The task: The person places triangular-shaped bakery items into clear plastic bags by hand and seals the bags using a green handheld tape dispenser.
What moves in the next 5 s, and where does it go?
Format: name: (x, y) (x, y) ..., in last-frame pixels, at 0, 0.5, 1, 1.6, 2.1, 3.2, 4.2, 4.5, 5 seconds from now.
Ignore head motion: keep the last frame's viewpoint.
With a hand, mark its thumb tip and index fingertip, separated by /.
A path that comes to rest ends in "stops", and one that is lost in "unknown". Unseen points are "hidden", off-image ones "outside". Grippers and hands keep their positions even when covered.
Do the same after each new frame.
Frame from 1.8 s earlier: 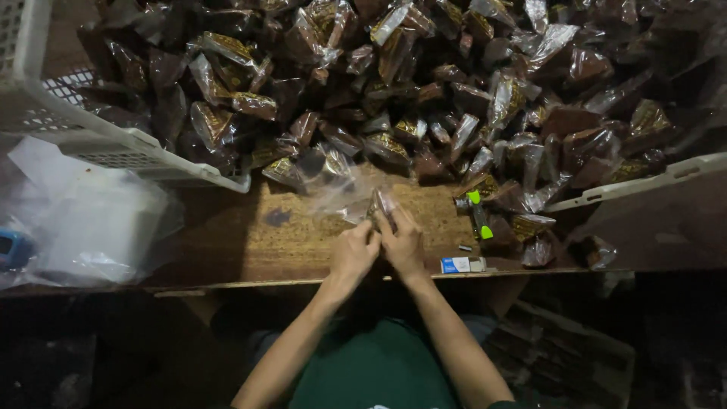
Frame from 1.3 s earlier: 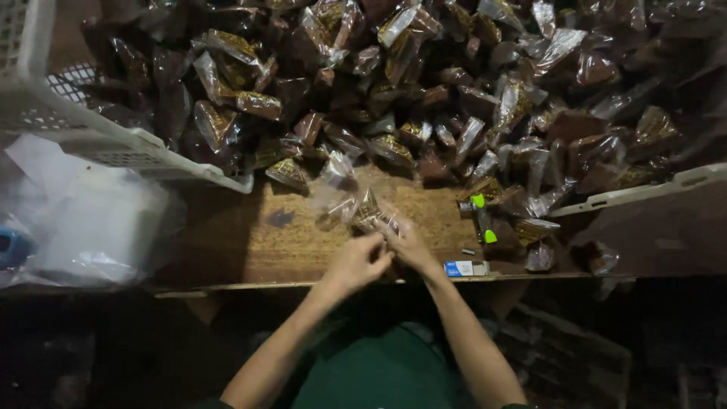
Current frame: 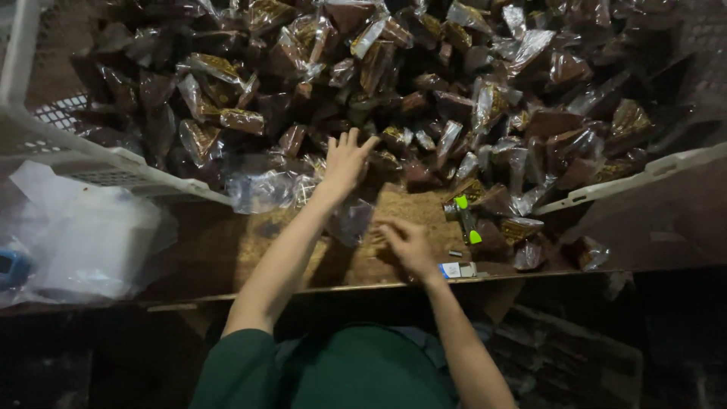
clear plastic bag: (293, 195) (293, 195) (293, 195) (295, 194) (295, 198) (315, 200) (304, 206) (301, 196) (306, 198)
wrapped triangular cake: (381, 162) (419, 193) (399, 185) (399, 224) (361, 216) (359, 214) hidden hidden hidden
wrapped triangular cake: hidden (328, 157) (380, 183) (395, 230) (357, 219) (356, 218) hidden hidden hidden
wrapped triangular cake: hidden hidden hidden (303, 168) (303, 168) (303, 168) (303, 168) (303, 168) (333, 168)
left hand: (366, 164)/(376, 141) (334, 158)/(343, 133) (371, 179)/(380, 167) (356, 226)/(340, 187) (356, 229)/(314, 170) (361, 235)/(362, 191) (330, 263)/(329, 248) (325, 251)/(320, 222) (353, 209)/(354, 177)
right hand: (380, 225)/(375, 218) (419, 204)/(422, 198) (397, 196)/(401, 172) (398, 248)/(393, 213) (354, 233)/(353, 199) (373, 211)/(382, 213) (326, 230)/(313, 200) (323, 213)/(311, 185) (389, 247)/(387, 219)

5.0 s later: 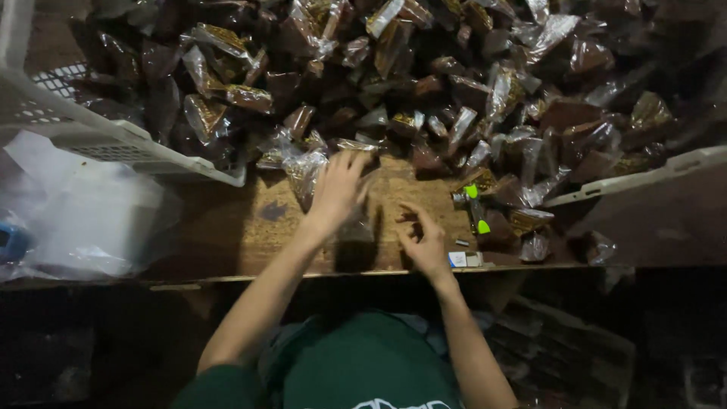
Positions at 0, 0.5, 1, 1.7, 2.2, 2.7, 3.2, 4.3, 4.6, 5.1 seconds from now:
clear plastic bag: (309, 182) (309, 182) (309, 182) (322, 189) (325, 185) (326, 187) (319, 188) (314, 187) (307, 193) (308, 188)
wrapped triangular cake: (359, 149) (437, 218) (443, 210) (414, 204) (401, 222) (402, 211) (358, 227) (323, 213) (301, 218) hidden
wrapped triangular cake: hidden (399, 156) (409, 159) (402, 193) (406, 213) (406, 210) (360, 229) (345, 206) (334, 206) hidden
left hand: (363, 193)/(366, 161) (399, 167)/(396, 139) (397, 171)/(400, 157) (347, 237)/(338, 207) (364, 226)/(352, 212) (359, 236)/(351, 204) (349, 231)/(348, 222) (361, 243)/(359, 251) (374, 251)/(369, 256) (396, 231)/(381, 236)
right hand: (399, 233)/(398, 205) (418, 216)/(427, 202) (426, 207)/(440, 186) (402, 213)/(408, 171) (418, 235)/(403, 204) (417, 228)/(406, 211) (365, 240)/(358, 213) (348, 222)/(357, 207) (355, 220)/(353, 217) (370, 228)/(366, 218)

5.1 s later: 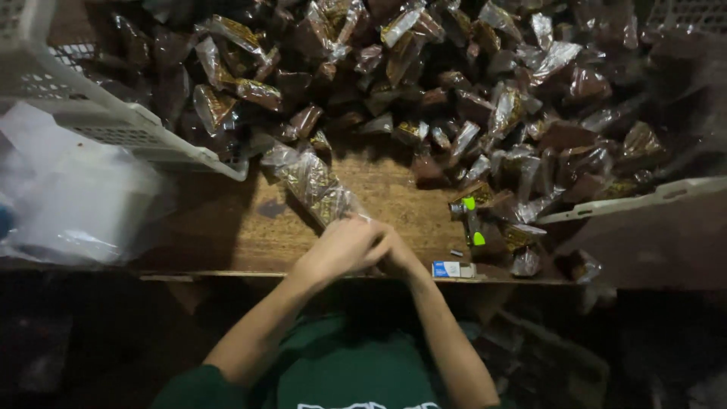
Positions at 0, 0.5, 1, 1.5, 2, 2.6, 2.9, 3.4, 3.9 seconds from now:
wrapped triangular cake: (428, 170) (436, 182) (445, 212) (444, 203) (418, 191) (405, 222) (384, 241) (355, 228) hidden
wrapped triangular cake: (410, 131) (410, 131) (418, 131) (405, 193) (400, 184) (399, 219) (379, 238) (350, 224) hidden
left hand: (397, 237)/(382, 241) (427, 199)/(426, 172) (415, 149)/(411, 122) (407, 215)/(400, 183) (397, 195)/(404, 178) (369, 249)/(367, 209) (364, 226)/(363, 207) (361, 241)/(357, 198) (360, 237)/(356, 228)
right hand: (368, 233)/(365, 223) (428, 217)/(442, 203) (442, 216)/(448, 206) (430, 216)/(454, 193) (415, 210)/(416, 195) (410, 235)/(406, 208) (375, 258)/(378, 215) (358, 221)/(359, 207) (358, 214)/(359, 196)

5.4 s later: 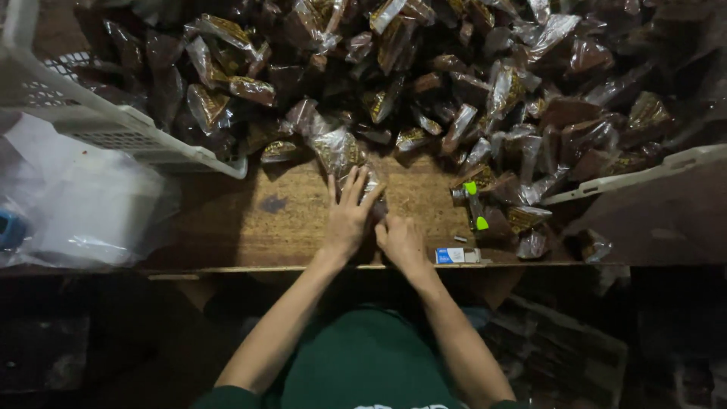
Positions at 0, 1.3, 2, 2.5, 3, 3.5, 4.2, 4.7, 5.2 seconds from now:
clear plastic bag: (343, 165) (349, 167) (345, 172) (333, 198) (307, 190) (341, 214) (323, 172) (337, 165) (340, 160)
wrapped triangular cake: (373, 133) (373, 133) (373, 133) (373, 133) (373, 133) (373, 133) (373, 133) (373, 133) (406, 158)
left hand: (377, 208)/(383, 186) (349, 223)/(338, 212) (333, 231)/(327, 227) (357, 260)/(358, 254) (338, 270)/(335, 258) (366, 277)/(369, 256) (344, 230)/(344, 200) (378, 209)/(366, 190) (391, 123)/(380, 96)
right hand: (381, 224)/(386, 230) (361, 222)/(351, 187) (357, 222)/(356, 189) (360, 245)/(359, 220) (338, 228)/(339, 216) (381, 250)/(383, 245) (368, 213)/(364, 204) (420, 232)/(412, 223) (430, 224)/(426, 217)

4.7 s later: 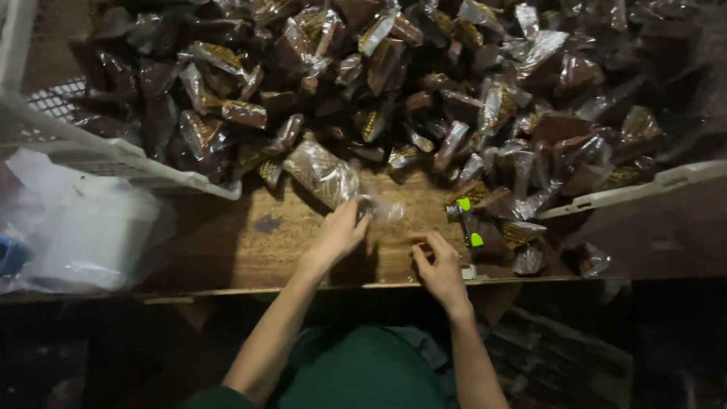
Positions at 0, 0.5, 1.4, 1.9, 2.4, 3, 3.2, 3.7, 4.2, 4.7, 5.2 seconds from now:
clear plastic bag: (332, 180) (333, 177) (333, 177) (333, 177) (339, 182) (343, 188) (340, 189) (336, 183) (341, 191) (340, 195) (351, 209)
wrapped triangular cake: (366, 152) (399, 175) (462, 218) (411, 196) (452, 211) (433, 236) (434, 233) (382, 226) (377, 226) (372, 224) hidden
wrapped triangular cake: (402, 158) (402, 158) (413, 165) (397, 193) (446, 209) (428, 232) (429, 227) (376, 219) (371, 220) (364, 216) hidden
left hand: (372, 224)/(361, 205) (383, 138)/(373, 112) (414, 179)/(409, 157) (404, 195)/(401, 172) (409, 220)/(400, 195) (379, 251)/(379, 226) (384, 267)/(391, 229) (373, 253)/(369, 229) (386, 262)/(377, 268) (385, 270)/(376, 274) (373, 245)/(365, 217)
right hand: (414, 248)/(406, 239) (425, 238)/(420, 232) (446, 216)/(451, 213) (403, 213)/(419, 175) (433, 220)/(448, 185) (433, 257)/(430, 228) (432, 252)/(420, 234) (384, 241)/(381, 230) (391, 237)/(389, 226) (375, 239)/(377, 233) (390, 236)/(372, 215)

